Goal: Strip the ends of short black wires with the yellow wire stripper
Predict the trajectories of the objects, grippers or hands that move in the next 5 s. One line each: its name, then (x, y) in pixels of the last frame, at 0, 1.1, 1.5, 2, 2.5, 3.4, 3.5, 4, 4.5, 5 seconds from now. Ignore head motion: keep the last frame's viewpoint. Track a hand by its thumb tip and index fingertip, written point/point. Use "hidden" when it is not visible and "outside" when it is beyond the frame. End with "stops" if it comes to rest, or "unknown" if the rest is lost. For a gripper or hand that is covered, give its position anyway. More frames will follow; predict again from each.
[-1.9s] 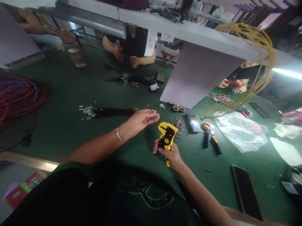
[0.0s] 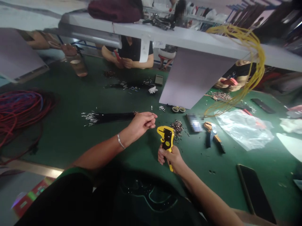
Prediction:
yellow and black wire stripper: (168, 143) (164, 147) (167, 146) (169, 142) (169, 142) (178, 139) (177, 140) (174, 142) (170, 144) (172, 143)
short black wire: (152, 112) (152, 114) (154, 115) (154, 115) (153, 115) (145, 113) (155, 117) (156, 129) stops
left hand: (155, 118)/(156, 118) (155, 120)/(156, 120) (155, 120)/(156, 120) (155, 121)/(157, 121) (155, 120)/(157, 120) (146, 112)/(148, 112) (153, 118)/(157, 117) (159, 131)/(160, 132) (154, 131)/(155, 135) (155, 129)/(156, 132)
right hand: (159, 149)/(161, 151) (159, 155)/(161, 155) (159, 152)/(161, 153) (163, 150)/(164, 151) (163, 151)/(164, 152) (171, 148)/(172, 149) (170, 149)/(171, 149) (167, 152)/(169, 154) (164, 154)/(164, 155) (165, 152)/(166, 154)

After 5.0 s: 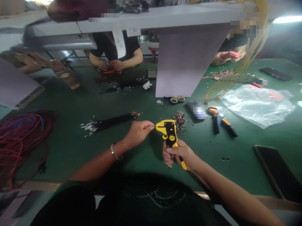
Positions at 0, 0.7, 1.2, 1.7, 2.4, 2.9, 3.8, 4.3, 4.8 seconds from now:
right hand: (165, 150)/(167, 150) (170, 152)/(165, 148) (171, 155)/(164, 151) (170, 155)/(164, 151) (169, 155)/(164, 152) (167, 155)/(166, 154) (166, 153)/(168, 154) stops

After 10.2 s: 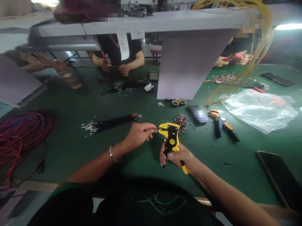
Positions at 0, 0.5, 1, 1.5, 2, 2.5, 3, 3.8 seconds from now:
right hand: (169, 156)/(164, 151) (169, 158)/(163, 152) (168, 157)/(163, 152) (166, 157)/(164, 154) (166, 156)/(166, 156) (166, 156)/(168, 157) stops

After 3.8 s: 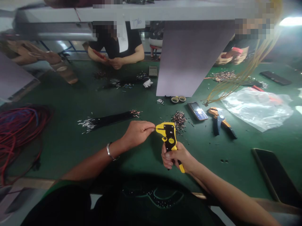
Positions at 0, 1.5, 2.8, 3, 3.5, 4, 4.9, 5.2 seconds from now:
yellow and black wire stripper: (171, 141) (169, 142) (169, 141) (169, 140) (171, 140) (172, 137) (196, 129) (165, 142)
short black wire: (153, 127) (152, 127) (151, 128) (151, 127) (150, 126) (150, 124) (144, 115) (142, 116)
left hand: (154, 128)/(156, 131) (152, 128)/(155, 131) (151, 129)/(154, 132) (151, 128)/(154, 131) (150, 127)/(151, 129) (150, 125)/(151, 128) (145, 116)/(145, 118) (145, 118)/(142, 119)
right hand: (165, 156)/(167, 154) (167, 158)/(164, 152) (164, 156)/(165, 153) (165, 155)/(165, 152) (167, 155)/(166, 151) (169, 154)/(167, 148) (187, 147)/(185, 139) (164, 152)/(165, 147)

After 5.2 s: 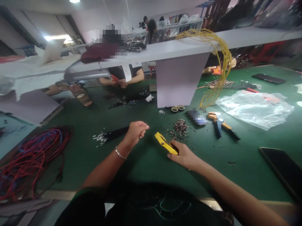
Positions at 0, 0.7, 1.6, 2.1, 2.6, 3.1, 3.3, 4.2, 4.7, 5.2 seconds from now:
yellow and black wire stripper: (168, 146) (161, 161) (163, 159) stops
short black wire: (147, 126) (150, 129) (168, 143) (167, 138) (167, 135) (163, 131) (156, 130) (159, 135) (157, 134) (154, 133)
left hand: (150, 127)/(147, 128) (151, 130)/(152, 132) (162, 143)/(163, 148) (157, 139)/(159, 138) (154, 132)/(158, 125) (159, 130)/(164, 129) (156, 128)/(160, 126) (162, 135)/(163, 137) (159, 133)/(160, 135) (153, 128)/(154, 129)
right hand: (169, 155)/(170, 151) (167, 165)/(163, 155) (172, 145)/(171, 144) (176, 141)/(176, 142) (178, 140)/(179, 142) (170, 137)/(171, 139) (164, 139)/(166, 141) (166, 140)/(166, 145) (167, 141)/(165, 145) (163, 138)/(164, 140)

